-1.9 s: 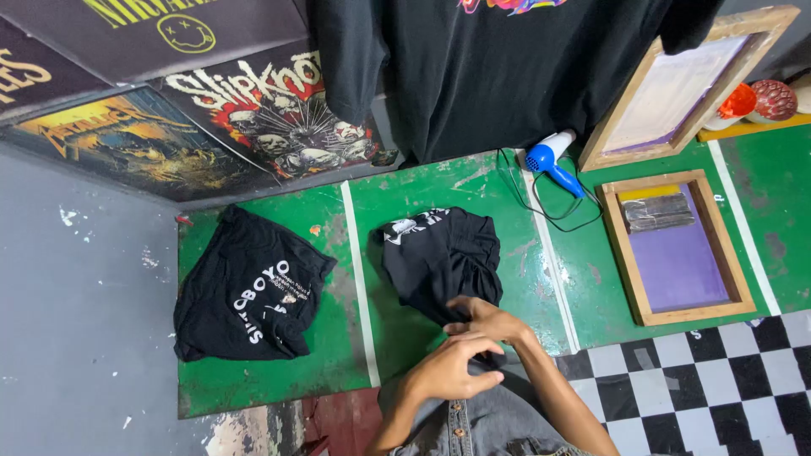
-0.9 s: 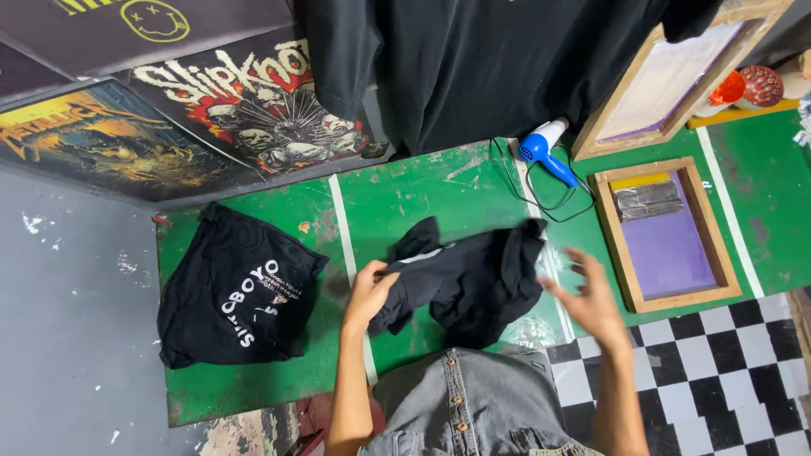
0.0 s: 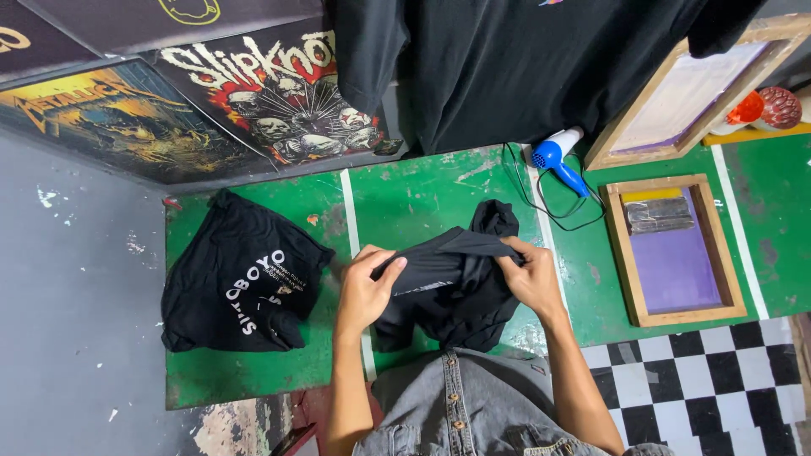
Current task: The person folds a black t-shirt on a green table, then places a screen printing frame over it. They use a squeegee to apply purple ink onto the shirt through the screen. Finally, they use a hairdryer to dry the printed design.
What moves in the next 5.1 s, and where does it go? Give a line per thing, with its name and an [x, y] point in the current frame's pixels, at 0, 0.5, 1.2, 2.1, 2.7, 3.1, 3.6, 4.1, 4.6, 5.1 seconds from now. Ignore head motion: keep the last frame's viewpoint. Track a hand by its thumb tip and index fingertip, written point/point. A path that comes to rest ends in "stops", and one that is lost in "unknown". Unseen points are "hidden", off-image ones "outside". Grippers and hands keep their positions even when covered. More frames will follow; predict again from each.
black t-shirt with two lines of white text: [456, 281] [467, 294] [453, 292] [468, 284] [472, 294] [440, 289] [484, 338] [434, 335] [466, 325] [435, 243]
left hand: [403, 259]/[403, 259] [447, 280]/[451, 278] [406, 244]/[408, 242] [454, 278]/[441, 286] [483, 301]/[484, 263] [384, 242]/[385, 231] [470, 331]/[485, 277] [369, 299]/[372, 297] [422, 285]/[423, 273] [338, 165]/[352, 144]
right hand: [498, 254]/[490, 251] [447, 290]/[433, 263] [476, 305]/[505, 306] [463, 325]/[454, 312] [473, 299]/[480, 307] [491, 302]/[489, 308] [471, 301]/[477, 307] [478, 319]/[484, 328] [480, 285]/[456, 261] [493, 215]/[500, 219]

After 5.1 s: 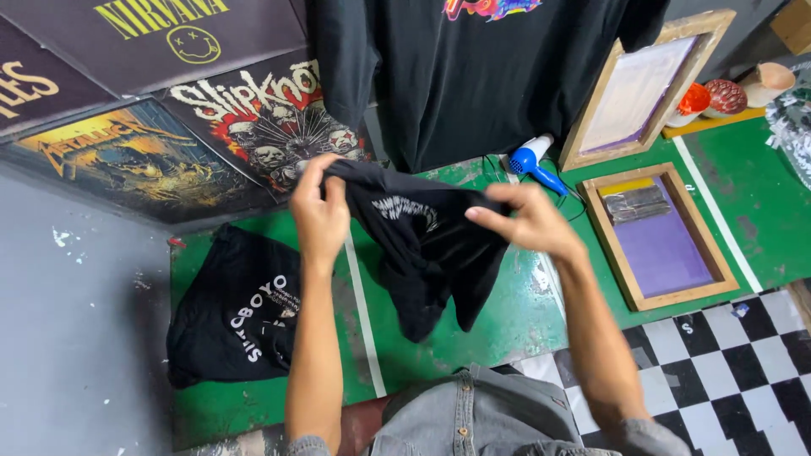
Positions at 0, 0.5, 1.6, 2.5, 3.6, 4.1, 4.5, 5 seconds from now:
black t-shirt with two lines of white text: [424, 241] [415, 253] [500, 350] [501, 379] [518, 345] [478, 259] [475, 267] [473, 272]
left hand: [332, 179]/[342, 159] [387, 263]/[366, 217] [481, 363]/[479, 347] [395, 394]/[402, 378] [357, 380]/[325, 380] [425, 262]/[395, 248] [439, 325]/[414, 312] [411, 323]/[397, 321]
right hand: [474, 211]/[482, 214] [527, 189]/[534, 176] [522, 367]/[526, 370] [600, 383]/[592, 365] [647, 289]/[661, 265] [514, 250]/[531, 222] [533, 310]/[546, 283] [468, 257]/[488, 256]

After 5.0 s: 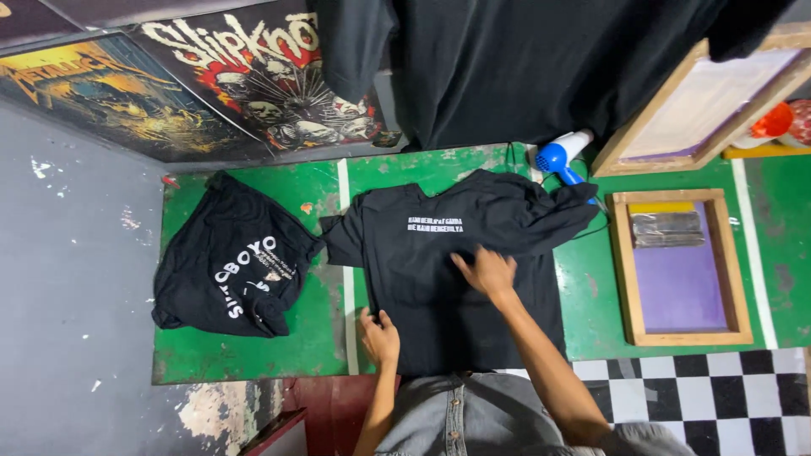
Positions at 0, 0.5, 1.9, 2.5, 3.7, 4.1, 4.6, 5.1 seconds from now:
black t-shirt with two lines of white text: [456, 272] [455, 266] [466, 276] [473, 279] [455, 253] stops
left hand: [381, 313]/[367, 308] [393, 311]/[384, 309] [387, 325]/[381, 320] [434, 247]/[423, 227] [396, 315]/[385, 318] [379, 336]/[380, 339] [387, 337]/[378, 344] [429, 241]/[424, 239]
right hand: [452, 257]/[475, 258] [397, 198]/[390, 182] [409, 181]/[420, 156] [456, 239]/[470, 214] [532, 301]/[557, 292] [540, 330]/[543, 333] [539, 341]/[547, 344] [513, 328]/[526, 328]

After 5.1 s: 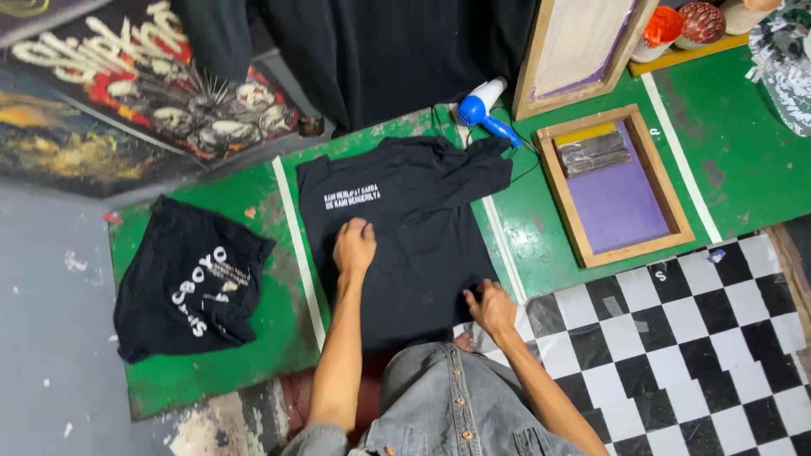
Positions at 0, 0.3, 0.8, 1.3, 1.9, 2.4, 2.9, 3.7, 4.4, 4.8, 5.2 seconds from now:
black t-shirt with two lines of white text: [399, 238] [406, 245] [412, 235] [414, 223] [411, 223] [412, 223] [403, 227] [396, 248] [389, 249] [397, 248] [390, 245]
left hand: [368, 225]/[365, 224] [397, 158]/[394, 158] [392, 139]/[383, 139] [388, 121]/[384, 127] [422, 142]/[419, 133] [406, 134]/[406, 133] [393, 133]/[393, 132] [408, 211]/[411, 199] [358, 189]/[351, 173] [357, 193]/[347, 176] [349, 192]/[347, 169]
right hand: [465, 294]/[479, 291] [494, 207]/[503, 213] [505, 153]/[510, 159] [527, 112]/[534, 121] [480, 284]/[495, 280] [494, 293]/[496, 298] [490, 308]/[490, 314] [453, 201]/[446, 161] [442, 258]/[438, 243] [472, 194]/[457, 178] [428, 247]/[423, 249]

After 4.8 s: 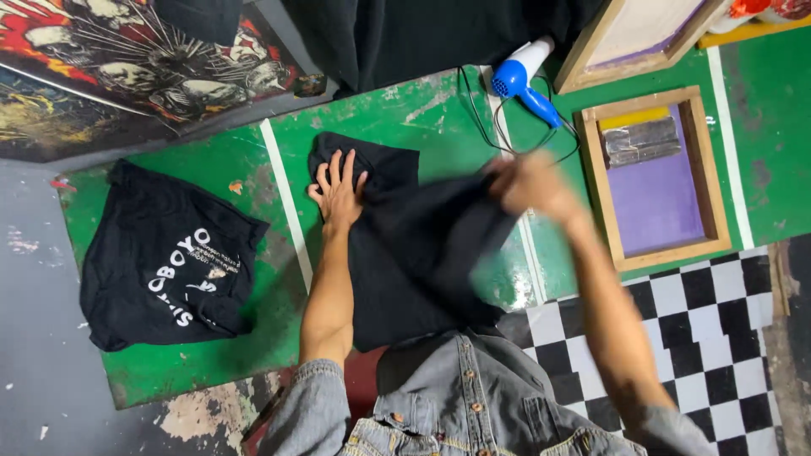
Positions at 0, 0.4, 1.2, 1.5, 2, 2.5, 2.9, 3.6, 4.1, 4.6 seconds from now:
black t-shirt with two lines of white text: [412, 247] [406, 247] [419, 222] [428, 219] [433, 221] [438, 222] [421, 217] [418, 237] stops
left hand: [364, 174]/[352, 152] [354, 171]/[352, 144] [335, 146]/[315, 131] [382, 127]/[369, 101] [442, 106]/[437, 104] [463, 117]/[460, 106] [496, 246]/[476, 254] [440, 300]/[429, 299] [357, 322]/[346, 324] [351, 328]/[366, 325]
right hand: [509, 197]/[490, 173] [462, 270]/[452, 267] [467, 242]/[476, 210] [485, 236]/[504, 225] [538, 154]/[538, 152] [517, 240]/[528, 245] [505, 316]/[511, 313] [513, 318]/[515, 319] [523, 315]/[523, 316] [524, 316]/[524, 315]

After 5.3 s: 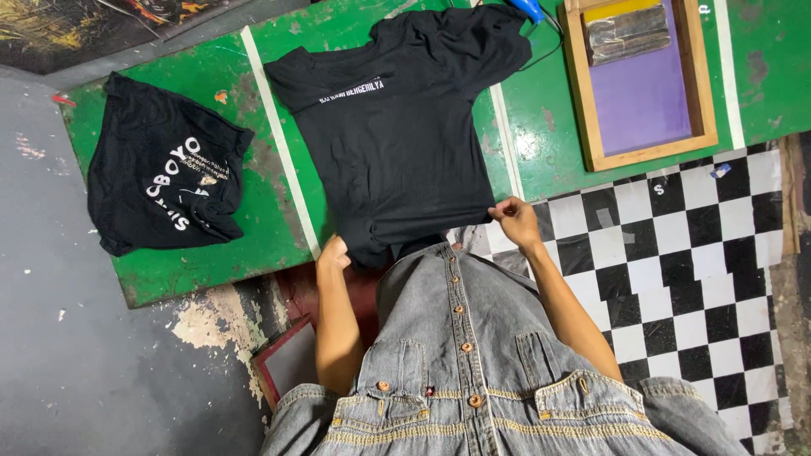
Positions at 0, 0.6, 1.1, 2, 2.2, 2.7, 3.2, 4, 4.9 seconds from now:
black t-shirt with two lines of white text: [399, 137] [395, 137] [392, 140] [398, 124] [400, 121] [402, 111] [406, 113] [405, 122] [387, 115]
left hand: [360, 222]/[356, 220] [336, 215]/[343, 234] [332, 222]/[344, 218] [334, 60]/[332, 58] [371, 26]/[360, 27] outside outside outside [328, 197]/[330, 202]
right hand: [487, 211]/[493, 209] [481, 201]/[493, 199] [489, 201]/[489, 199] [456, 43]/[466, 39] [428, 42]/[435, 18] [434, 24]/outside [459, 105]/[478, 91] [484, 167]/[489, 168] [484, 181]/[486, 180]

